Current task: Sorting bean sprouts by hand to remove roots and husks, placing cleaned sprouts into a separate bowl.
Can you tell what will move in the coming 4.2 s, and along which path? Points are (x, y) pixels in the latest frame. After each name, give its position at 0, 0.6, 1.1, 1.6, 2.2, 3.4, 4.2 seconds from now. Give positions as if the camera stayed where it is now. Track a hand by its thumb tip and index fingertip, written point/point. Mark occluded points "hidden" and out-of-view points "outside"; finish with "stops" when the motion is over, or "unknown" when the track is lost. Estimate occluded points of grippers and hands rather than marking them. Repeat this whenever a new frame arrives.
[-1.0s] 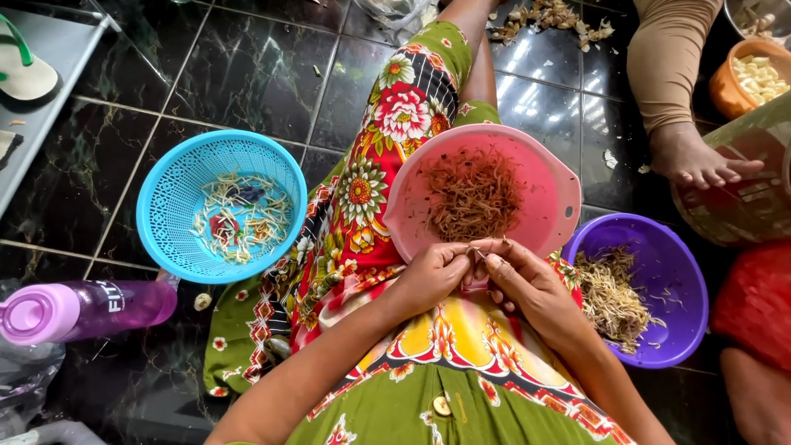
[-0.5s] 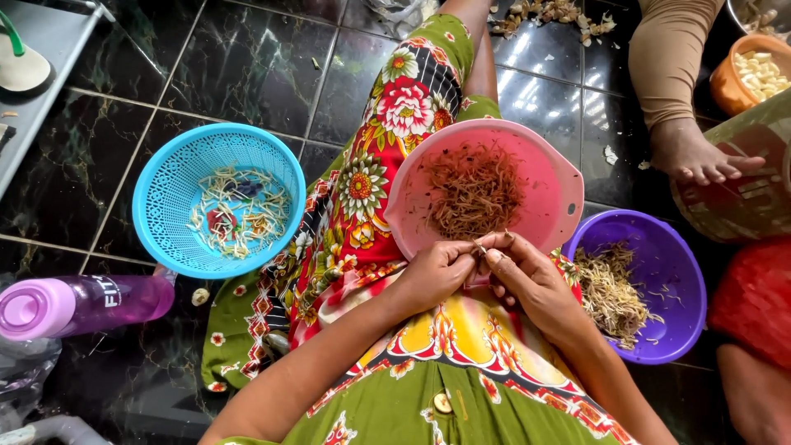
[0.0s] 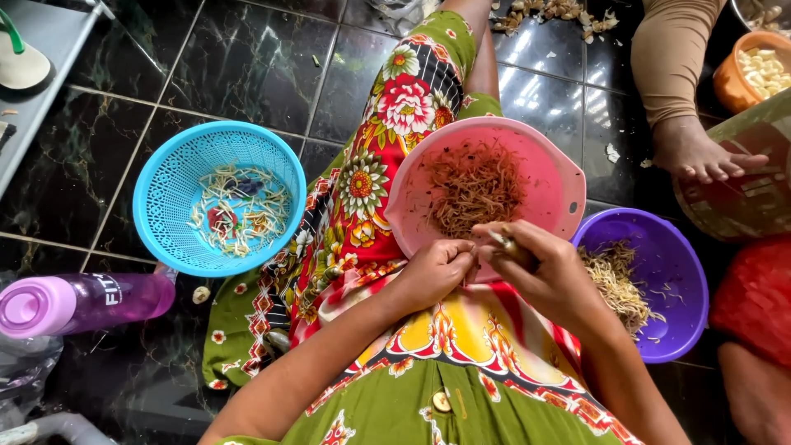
small knife: (508, 245) (523, 231) (514, 244) (504, 256) (521, 250) hidden (513, 226)
right hand: (491, 256)/(492, 252) (496, 241)/(499, 244) (503, 258)/(494, 239) (489, 271)/(491, 260) (493, 264)/(493, 252) (468, 256)/(477, 253) (494, 244)/(489, 235)

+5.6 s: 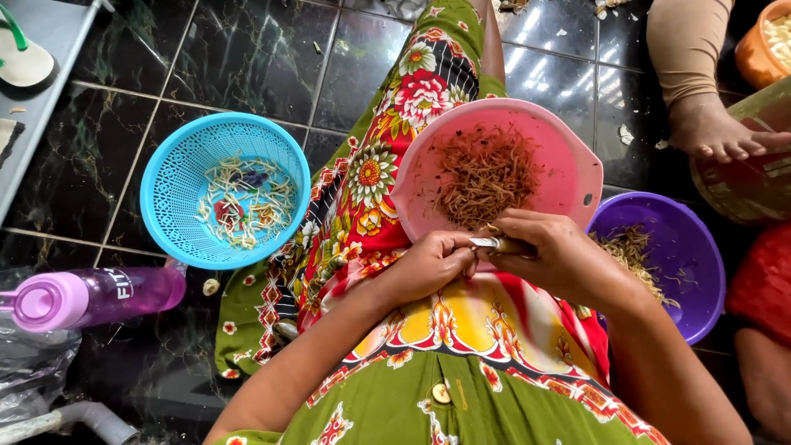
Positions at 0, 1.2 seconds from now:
small knife: (498, 245) (512, 228)
right hand: (497, 261)/(501, 247) (514, 252)/(501, 237)

